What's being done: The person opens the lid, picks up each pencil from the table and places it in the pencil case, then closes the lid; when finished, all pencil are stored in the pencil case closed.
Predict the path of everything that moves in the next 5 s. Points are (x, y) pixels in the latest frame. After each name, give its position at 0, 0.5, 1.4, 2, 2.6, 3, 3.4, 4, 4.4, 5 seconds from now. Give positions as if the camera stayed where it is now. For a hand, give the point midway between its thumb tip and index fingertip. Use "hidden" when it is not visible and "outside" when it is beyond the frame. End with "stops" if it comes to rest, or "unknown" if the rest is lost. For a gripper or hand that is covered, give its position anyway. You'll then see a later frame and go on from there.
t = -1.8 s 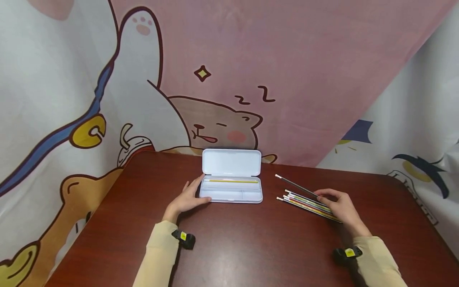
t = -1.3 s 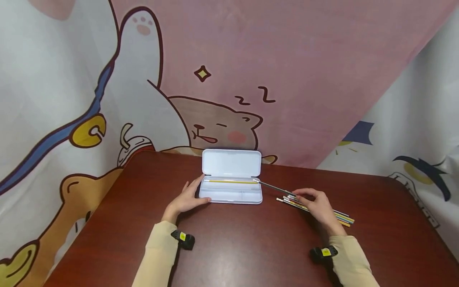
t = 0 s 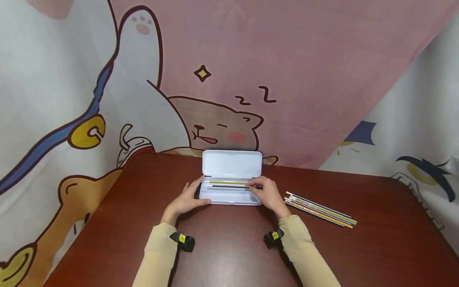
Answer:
right hand: (254, 187) (248, 187) (272, 184) (303, 184) (323, 196) (334, 205) (339, 210) (339, 211) (340, 210) (333, 207)

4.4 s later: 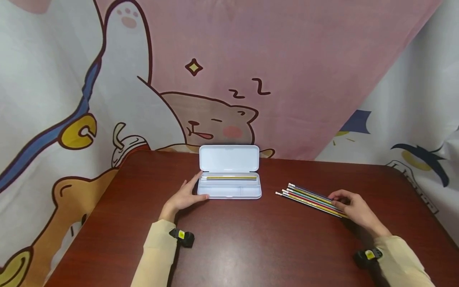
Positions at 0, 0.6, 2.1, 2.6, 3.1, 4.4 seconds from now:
dark blue pencil: (317, 195) (311, 193) (271, 189) (253, 183) (238, 183) (228, 183)
right hand: (337, 201) (330, 198) (290, 191) (271, 185) (256, 184) (248, 180)

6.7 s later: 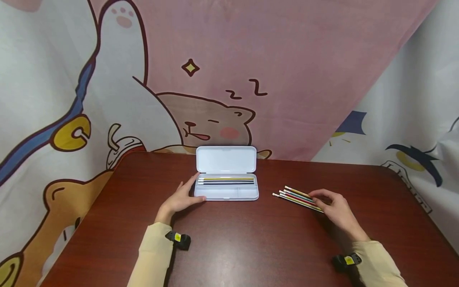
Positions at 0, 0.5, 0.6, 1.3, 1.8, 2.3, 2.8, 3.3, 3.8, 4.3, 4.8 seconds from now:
yellow striped pencil: (316, 199) (316, 199) (316, 199) (316, 197) (316, 196) (316, 194) (309, 192) (298, 192) (287, 191) (275, 190) (262, 188)
right hand: (317, 198) (330, 201) (332, 202) (341, 204) (341, 203) (340, 201) (334, 200) (323, 199) (311, 198) (300, 196) (287, 192)

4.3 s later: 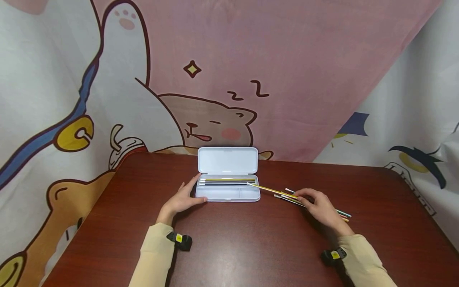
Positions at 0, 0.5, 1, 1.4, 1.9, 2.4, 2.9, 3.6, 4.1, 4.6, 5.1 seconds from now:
yellow striped pencil: (276, 191) (263, 189) (248, 187) (238, 186) (227, 186) stops
right hand: (302, 198) (289, 194) (274, 190) (264, 186) (250, 185) (262, 183) (285, 187) (316, 196) (331, 203) (342, 209) (340, 208)

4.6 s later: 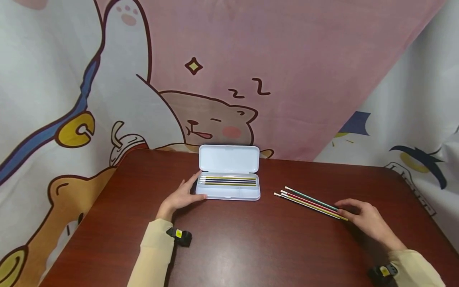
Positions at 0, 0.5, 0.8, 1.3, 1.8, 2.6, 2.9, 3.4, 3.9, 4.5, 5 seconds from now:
teal pencil: (317, 201) (315, 199) (313, 197) (311, 198) (306, 195) (288, 193) (282, 192) (269, 189) (254, 186) (239, 182) (229, 178)
right hand: (342, 208) (340, 207) (339, 206) (337, 205) (333, 202) (315, 200) (310, 198) (296, 194) (281, 189) (264, 183) (251, 179)

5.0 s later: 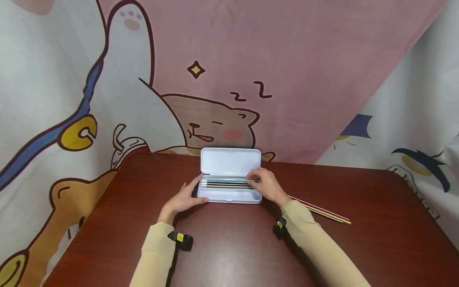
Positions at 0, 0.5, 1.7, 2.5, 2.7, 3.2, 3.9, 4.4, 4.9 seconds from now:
right hand: (253, 182) (252, 181) (291, 187) (315, 195) (318, 198) (329, 203) (339, 212) stops

